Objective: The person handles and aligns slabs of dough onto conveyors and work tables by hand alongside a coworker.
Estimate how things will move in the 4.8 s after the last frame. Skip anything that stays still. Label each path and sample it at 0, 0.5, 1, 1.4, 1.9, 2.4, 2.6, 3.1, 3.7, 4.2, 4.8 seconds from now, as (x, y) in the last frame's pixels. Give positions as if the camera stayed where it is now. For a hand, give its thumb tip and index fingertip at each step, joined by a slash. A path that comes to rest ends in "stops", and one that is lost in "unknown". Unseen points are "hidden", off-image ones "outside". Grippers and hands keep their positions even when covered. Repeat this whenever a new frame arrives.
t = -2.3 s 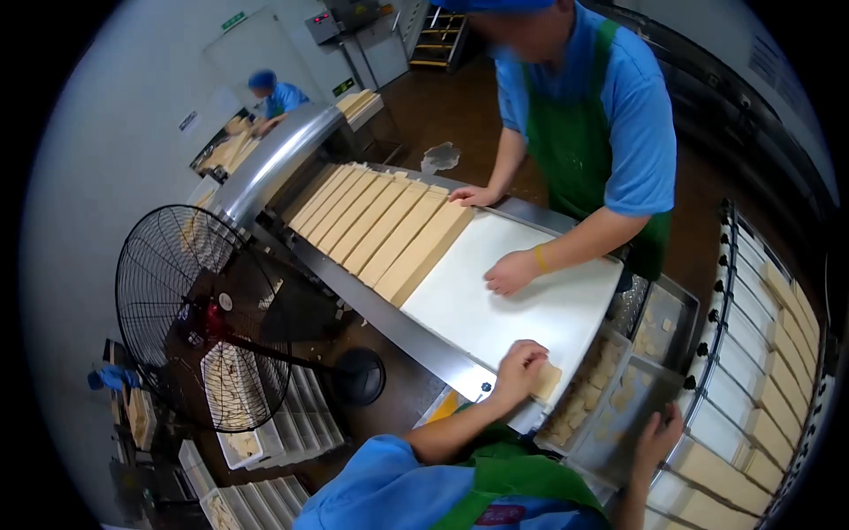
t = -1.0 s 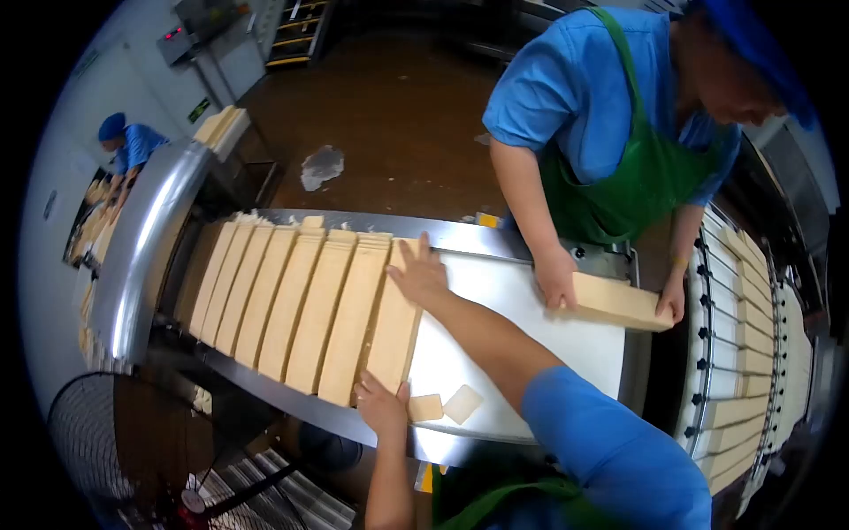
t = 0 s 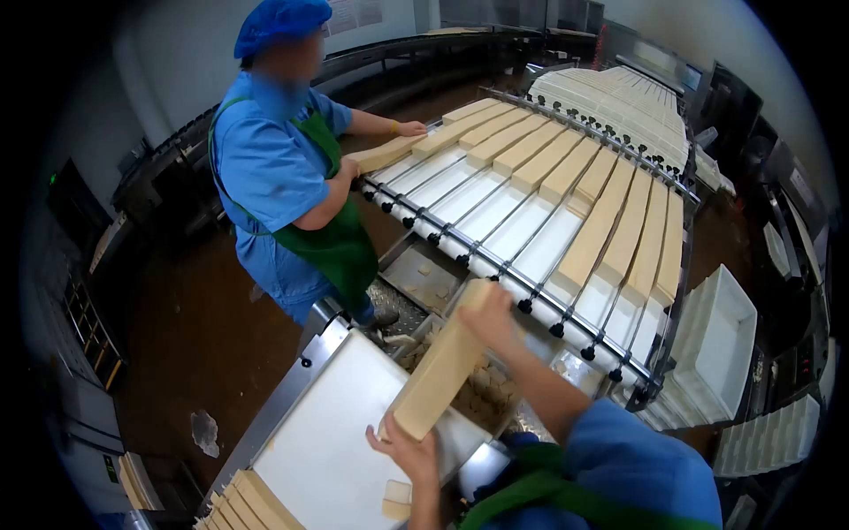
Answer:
long beige slab: (442, 360) (527, 266) (538, 251) (543, 248) (569, 213) stops
long beige slab: hidden hidden hidden hidden (286, 523) (286, 523) (286, 523) (289, 516) (287, 513) (311, 483) (457, 324)
small pale end piece: hidden (502, 290) (523, 271) (525, 281) hidden hidden hidden hidden hidden hidden hidden
small square scraps: (397, 500) (397, 500) (397, 500) (397, 500) (402, 497) (459, 389) hidden hidden hidden hidden hidden
left hand: (426, 429)/(388, 416) (522, 303)/(490, 275) (526, 276)/(514, 253) (529, 290)/(510, 272) (437, 444)/(403, 459) (482, 425)/(461, 408) (451, 453)/(443, 440) outside outside (355, 526)/outside (434, 395)/(403, 374)
right hand: (461, 311)/(492, 282) (559, 215)/(565, 221) (570, 200)/(575, 204) (564, 210)/(575, 198) (519, 309)/(515, 279) (521, 306)/(519, 288) (517, 297)/(515, 283) (385, 492)/(366, 487) (254, 500)/(239, 475) (281, 462)/(281, 426) (473, 280)/(501, 256)

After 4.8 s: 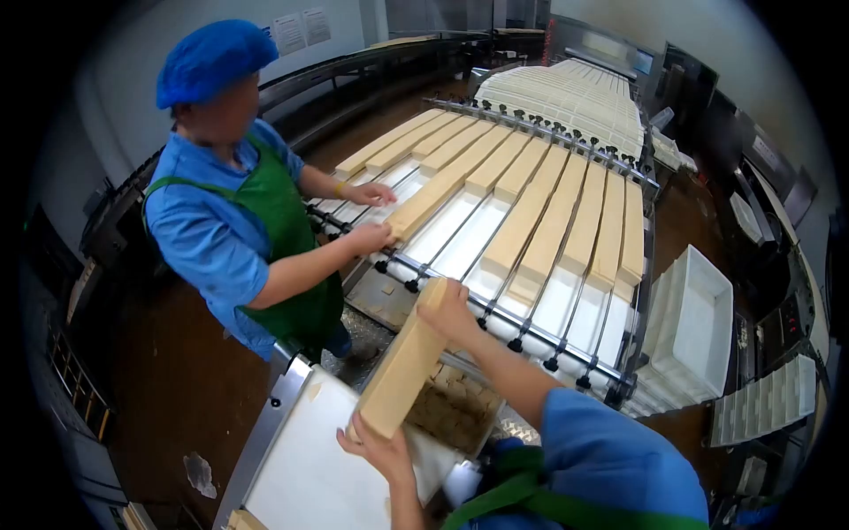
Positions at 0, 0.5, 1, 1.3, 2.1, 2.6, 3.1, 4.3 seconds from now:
long beige slab: (405, 358) (457, 251) (496, 210) stops
small beige offcut: hidden hidden hidden hidden (424, 471) (424, 471) (460, 423) hidden
left hand: (394, 427)/(360, 412) (438, 297)/(424, 271) (437, 292)/(427, 272) (458, 373)/(439, 361) (488, 441)/(484, 426) (486, 440)/(485, 432) (486, 436)/(479, 419) outside
right hand: (419, 308)/(447, 279) (477, 221)/(491, 210) (476, 286)/(477, 263) (486, 337)/(479, 307) (484, 331)/(478, 308) (486, 331)/(478, 307) (488, 331)/(481, 307) (373, 417)/(364, 395)

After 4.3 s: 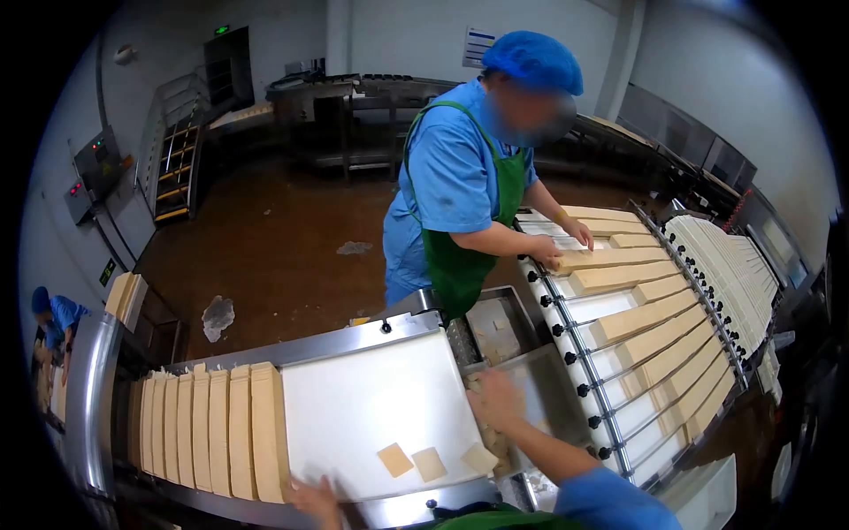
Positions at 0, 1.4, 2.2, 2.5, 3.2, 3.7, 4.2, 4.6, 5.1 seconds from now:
long beige slab: (269, 431) (365, 416) (643, 468) (657, 469) (664, 458) (679, 440) stops
small beige offcut: hidden hidden hidden hidden hidden (323, 486) (323, 486) (329, 474) (382, 456)
left hand: (319, 481)/(285, 478) (359, 479)/(328, 462) (598, 498)/(619, 493) (619, 514)/(637, 511) (634, 490)/(647, 487) (594, 449)/(597, 436) (440, 464)/(437, 451) (355, 480)/(325, 474) (385, 463)/(377, 448)
right hand: (470, 394)/(478, 375) (359, 373)/(377, 348) (678, 441)/(681, 445) (683, 433)/(681, 437) (688, 423)/(699, 423) (668, 407)/(680, 399) (586, 400)/(597, 379) (581, 403)/(591, 382) (583, 408)/(591, 387)

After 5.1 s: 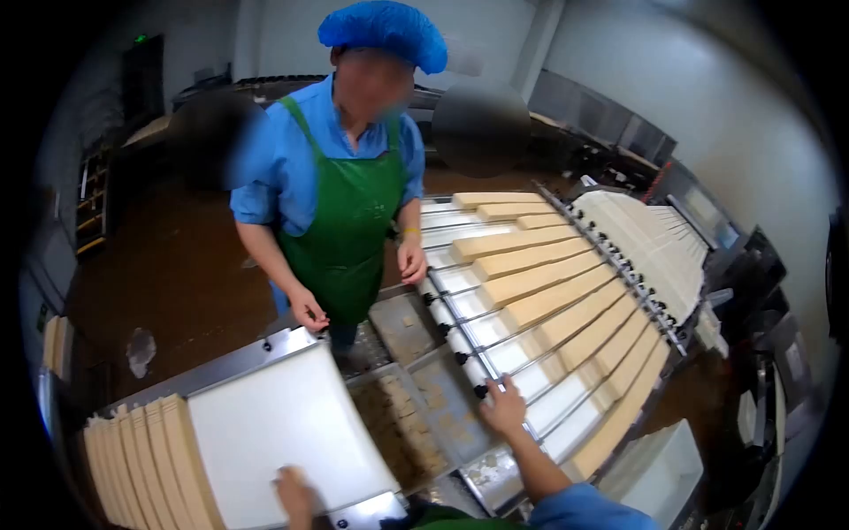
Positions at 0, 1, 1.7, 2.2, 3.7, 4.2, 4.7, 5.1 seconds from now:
long beige slab: hidden (163, 481) (172, 470) (173, 463) (564, 451) (579, 429) (574, 428) (599, 406)
left hand: (296, 486)/(284, 471) (295, 502)/(297, 496) (205, 522)/(184, 524) (213, 507)/(186, 510) (533, 503)/(541, 470) (558, 471)/(562, 445) (541, 452)/(556, 426) (436, 440)/(415, 420)
right hand: (484, 411)/(490, 388) (489, 404)/(493, 378) (293, 484)/(278, 464) (171, 443)/(165, 416) (595, 401)/(596, 406) (606, 388)/(611, 388) (599, 386)/(615, 377) (556, 373)/(572, 357)

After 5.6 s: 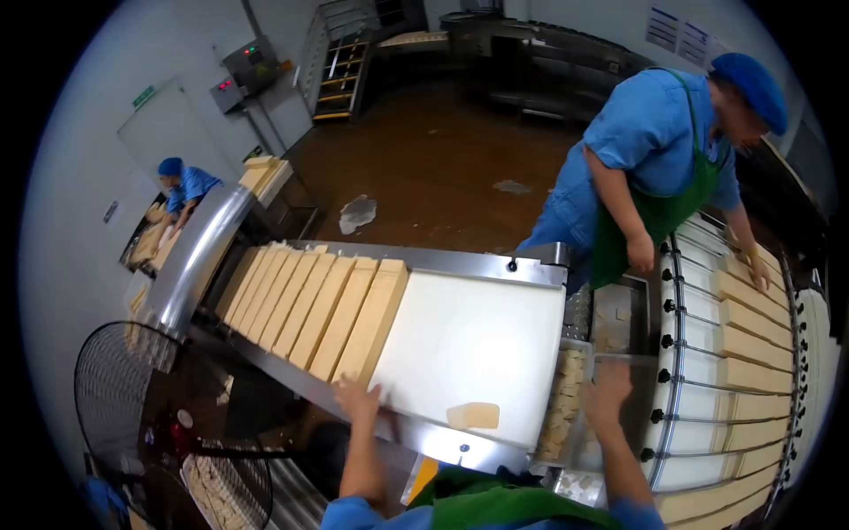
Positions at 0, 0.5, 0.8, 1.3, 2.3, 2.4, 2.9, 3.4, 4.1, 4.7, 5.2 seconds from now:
long beige slab: (371, 325) (386, 327) (390, 326) (487, 359) (695, 468) (696, 469) (713, 466) (739, 468) stops
small square scraps: (474, 416) (474, 416) (474, 416) (474, 416) (474, 416) (474, 416) (474, 416) (474, 416) (474, 416) (521, 424) hidden
left hand: (378, 389)/(344, 373) (377, 372)/(345, 359) (381, 371)/(348, 358) (448, 396)/(427, 368) (660, 481)/(680, 464) (662, 480)/(681, 463) (678, 478)/(694, 454) (465, 377)/(443, 359) (445, 387)/(436, 383) (551, 393)/(531, 371) (542, 410)/(534, 400)
right hand: (586, 386)/(605, 363) (415, 304)/(433, 284) (374, 277)/(390, 259) (509, 321)/(548, 314) (724, 454)/(725, 458) (725, 457)/(726, 458) (735, 447)/(737, 456) (650, 426)/(678, 405) (653, 424)/(671, 410) (762, 452)/(771, 460) (656, 422)/(676, 408)

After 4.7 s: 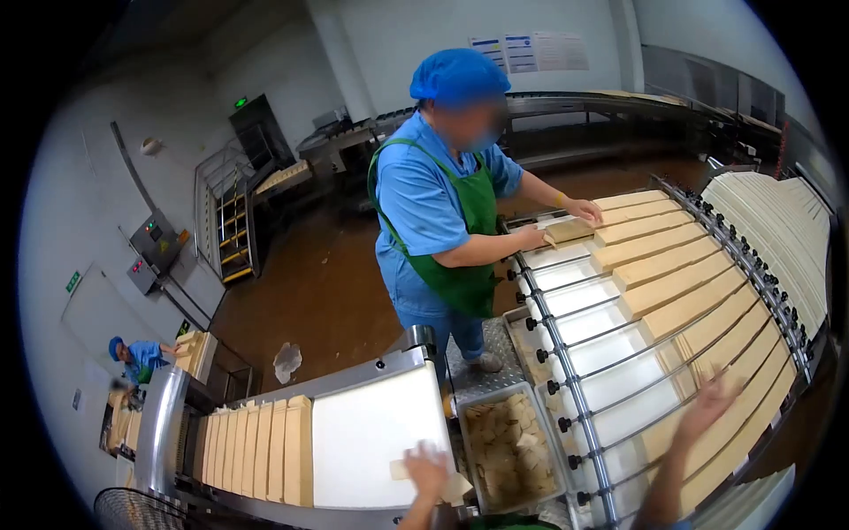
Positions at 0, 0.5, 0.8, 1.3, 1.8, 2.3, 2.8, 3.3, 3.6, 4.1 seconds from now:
long beige slab: hidden (278, 452) (278, 452) (278, 452) (290, 450) (294, 449) (295, 449) (348, 448) (410, 436) (594, 429)
left hand: (446, 453)/(421, 443) (444, 469)/(434, 465) (464, 485)/(463, 480) (383, 495)/(387, 489) (291, 497)/(274, 495) (302, 496)/(278, 489) (304, 494)/(280, 487) (339, 489)/(318, 475) (374, 474)/(354, 454) (541, 468)/(542, 428)
right hand: (713, 386)/(738, 378) (564, 432)/(578, 409) (557, 437)/(571, 420) (639, 370)/(655, 359) (407, 494)/(409, 488) (336, 490)/(344, 492) (282, 420)/(288, 401) (341, 409)/(362, 389) (417, 407)/(457, 395) (651, 392)/(664, 396)

